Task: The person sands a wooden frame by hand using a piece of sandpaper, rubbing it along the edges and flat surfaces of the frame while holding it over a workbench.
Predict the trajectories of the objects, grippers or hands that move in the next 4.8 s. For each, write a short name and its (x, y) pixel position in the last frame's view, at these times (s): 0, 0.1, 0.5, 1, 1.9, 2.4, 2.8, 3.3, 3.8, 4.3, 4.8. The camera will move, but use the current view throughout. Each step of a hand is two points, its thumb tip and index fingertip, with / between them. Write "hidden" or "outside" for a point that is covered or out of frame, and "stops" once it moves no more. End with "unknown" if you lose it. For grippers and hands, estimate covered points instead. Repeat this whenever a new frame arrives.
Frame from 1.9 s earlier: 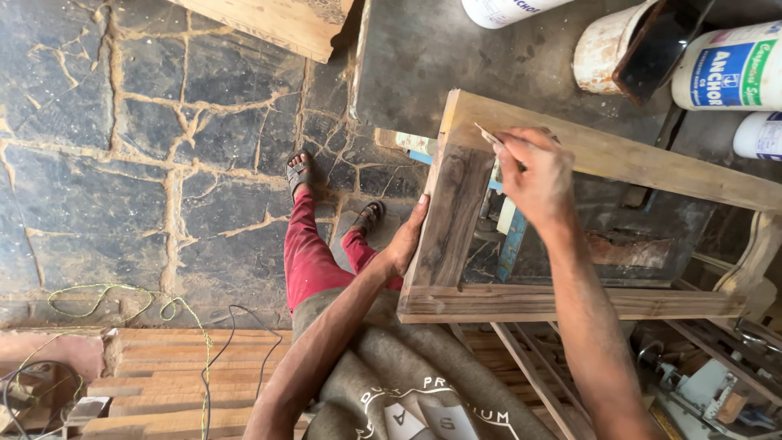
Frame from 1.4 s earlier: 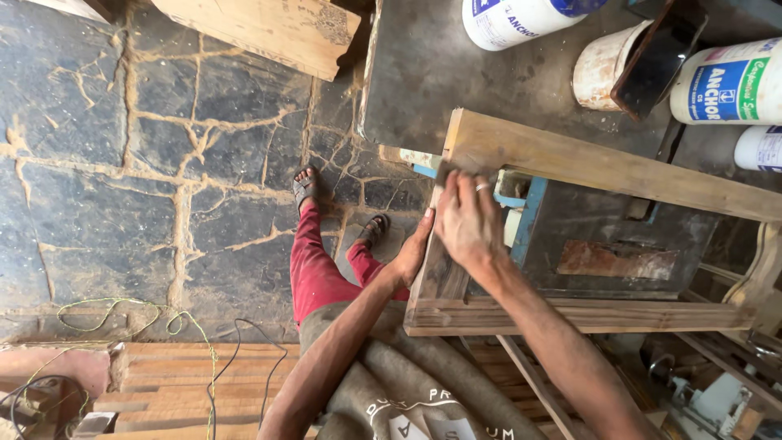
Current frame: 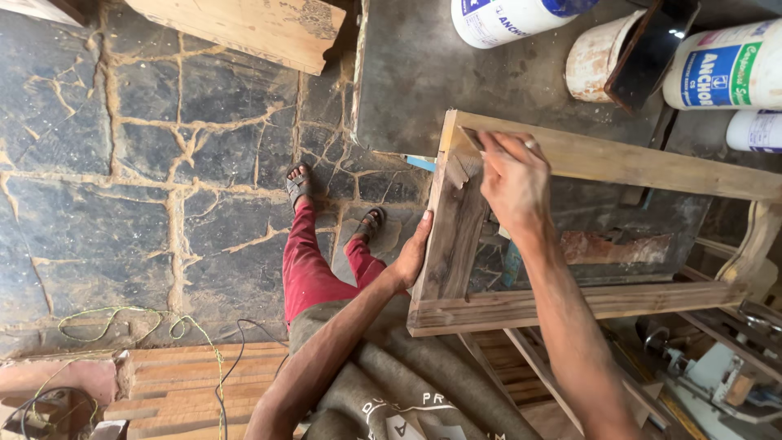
small flat scraper / sandpaper piece: (474, 139) (463, 148) (453, 194) (481, 148) (510, 122) (466, 156) (495, 116) (456, 134) (500, 161) (437, 131) (440, 112)
rectangular wooden frame: (623, 163) (625, 161) (622, 163) (635, 147) (685, 112) stops
left hand: (425, 214)/(453, 223) (428, 212)/(454, 221) (430, 211)/(459, 220) (426, 200)/(453, 210) (417, 163)/(420, 137) (411, 114)/(442, 59) (404, 115)/(431, 70) (407, 91)/(418, 61) (402, 82)/(418, 64) (397, 67)/(407, 56) (396, 58)/(412, 48)
right hand: (489, 151)/(483, 131) (480, 153)/(472, 133) (466, 204)/(456, 192) (503, 158)/(490, 141) (519, 140)/(518, 116) (470, 178)/(466, 161) (499, 141)/(504, 109) (459, 162)/(462, 124) (500, 168)/(504, 159) (427, 149)/(441, 135) (449, 122)/(446, 103)

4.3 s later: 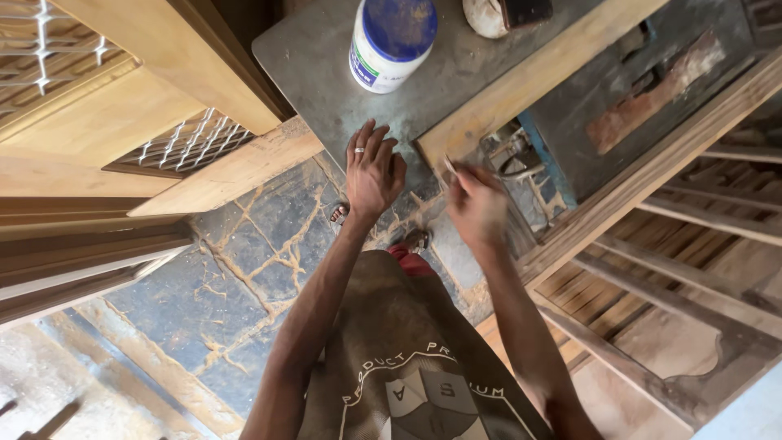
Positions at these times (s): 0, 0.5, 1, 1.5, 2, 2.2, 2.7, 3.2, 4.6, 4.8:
small flat scraper / sandpaper piece: (452, 169) (444, 164) (448, 187) (503, 207) (585, 192) (615, 213) (650, 177) (625, 11) (620, 15) (603, 49)
left hand: (393, 159)/(392, 146) (389, 159)/(392, 144) (383, 167)/(385, 151) (377, 129)/(376, 117) (368, 51)/(341, 25) (351, 64)/(313, 40) (358, 111)/(342, 108) (378, 130)/(363, 131) (380, 149)/(370, 144) (383, 153)/(374, 148)
right hand: (457, 185)/(457, 168) (455, 164)/(442, 155) (472, 205)/(452, 192) (505, 217)/(499, 210) (583, 199)/(575, 196) (619, 215)/(610, 210) (652, 188)/(647, 182) (627, 25)/(628, 6) (628, 25)/(626, 8) (614, 63)/(606, 48)

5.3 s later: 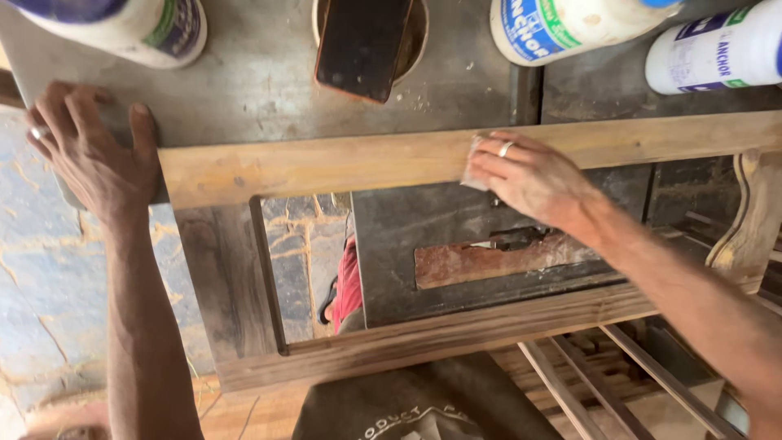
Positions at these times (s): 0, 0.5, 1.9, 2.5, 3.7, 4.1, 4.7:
small flat scraper / sandpaper piece: (477, 164) (506, 188) (405, 148) (482, 259) (658, 135) (595, 164) (593, 304)
left hand: (131, 132)/(105, 119) (130, 126)/(102, 116) (142, 117)/(107, 100) (139, 108)/(109, 89) unknown
right hand: (489, 171)/(471, 168) (535, 185)/(506, 179) (411, 173)/(404, 156) (492, 262)/(484, 257) (660, 147)/(664, 141) (604, 175)/(599, 165) (592, 312)/(591, 305)

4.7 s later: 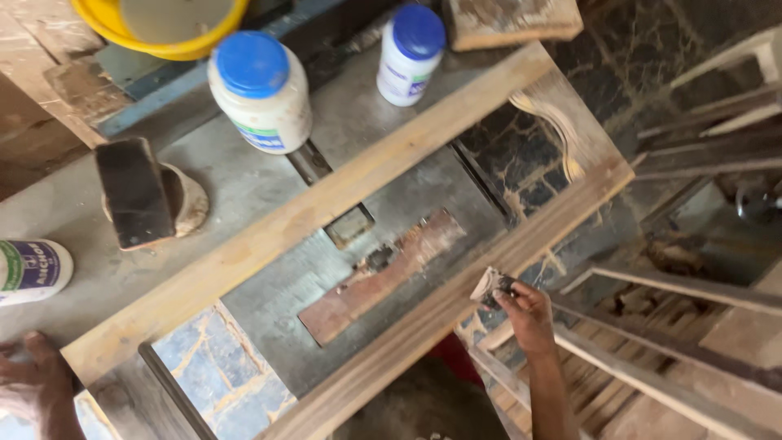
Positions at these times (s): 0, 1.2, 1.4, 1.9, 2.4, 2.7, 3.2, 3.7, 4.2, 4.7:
small flat scraper / sandpaper piece: (492, 287) (617, 173) (616, 129) (522, 15) (509, 9) (493, 44) (494, 33) outside (483, 25) (540, 29)
left hand: (32, 339)/(15, 342) (472, 242)/(465, 237) (505, 201)/(498, 192) (566, 170)/(554, 165) (593, 144)/(581, 146) (585, 126)/(571, 126) (579, 140)/(566, 144) (580, 138)/(562, 146) (582, 139)/(564, 148) (592, 136)/(576, 146)
right hand: (496, 294)/(492, 289) (628, 176)/(620, 176) (628, 130)/(619, 130) (533, 17)/(529, 27) (510, 7)/(503, 10) (499, 36)/(499, 45) (500, 20)/(495, 38) outside (488, 11)/(482, 24) (546, 20)/(541, 28)

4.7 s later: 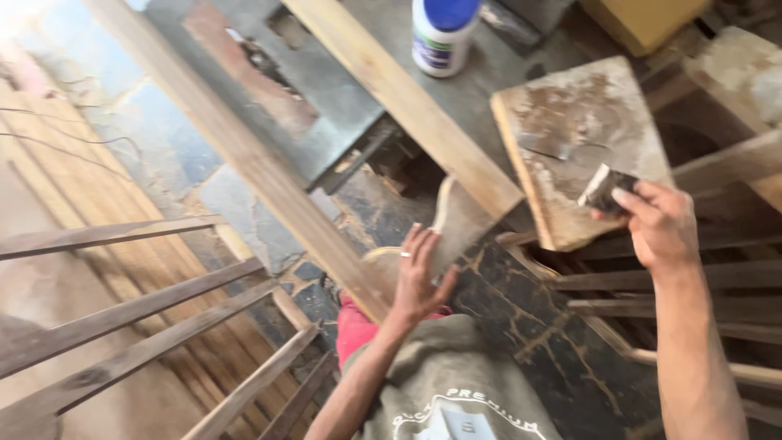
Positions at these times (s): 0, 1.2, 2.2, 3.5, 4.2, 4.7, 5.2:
small flat scraper / sandpaper piece: (606, 189) (470, 85) (488, 117) (476, 121) (425, 95) (449, 35) (408, 36)
left hand: (452, 267)/(435, 233) (183, 103)/(160, 80) outside outside outside outside outside
right hand: (620, 194)/(609, 194) (473, 96)/(480, 84) (473, 121)/(486, 119) (468, 129)/(479, 128) (419, 111)/(430, 102) (443, 48)/(452, 30) (404, 50)/(416, 33)

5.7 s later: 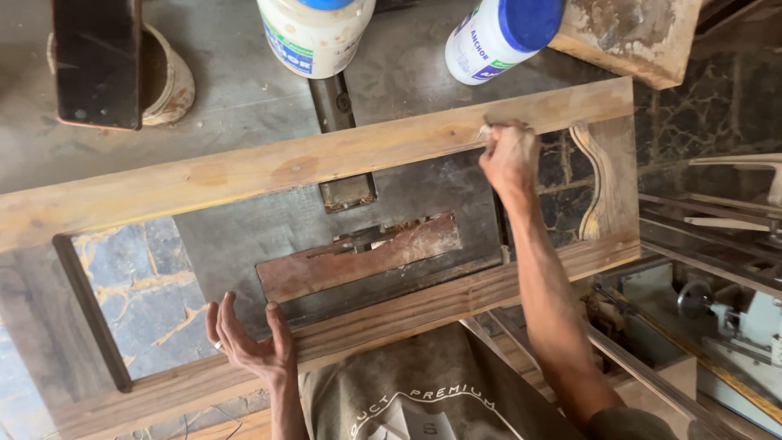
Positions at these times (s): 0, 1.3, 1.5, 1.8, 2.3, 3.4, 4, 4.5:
small flat scraper / sandpaper piece: (487, 131) (345, 241) (324, 236) (279, 235) (151, 213) (190, 189) (233, 199) (101, 197)
left hand: (269, 303)/(230, 295) (208, 324)/(172, 314) (126, 351)/(80, 353) (77, 359)/(30, 369) (76, 356)/(34, 367) (84, 337)/(35, 351) (86, 340)/(40, 355) (92, 334)/(49, 349)
right hand: (494, 141)/(492, 136) (351, 248)/(346, 238) (331, 242)/(326, 237) (281, 240)/(276, 226) (172, 220)/(154, 206) (209, 198)/(179, 183) (252, 209)/(234, 191) (107, 183)/(100, 199)

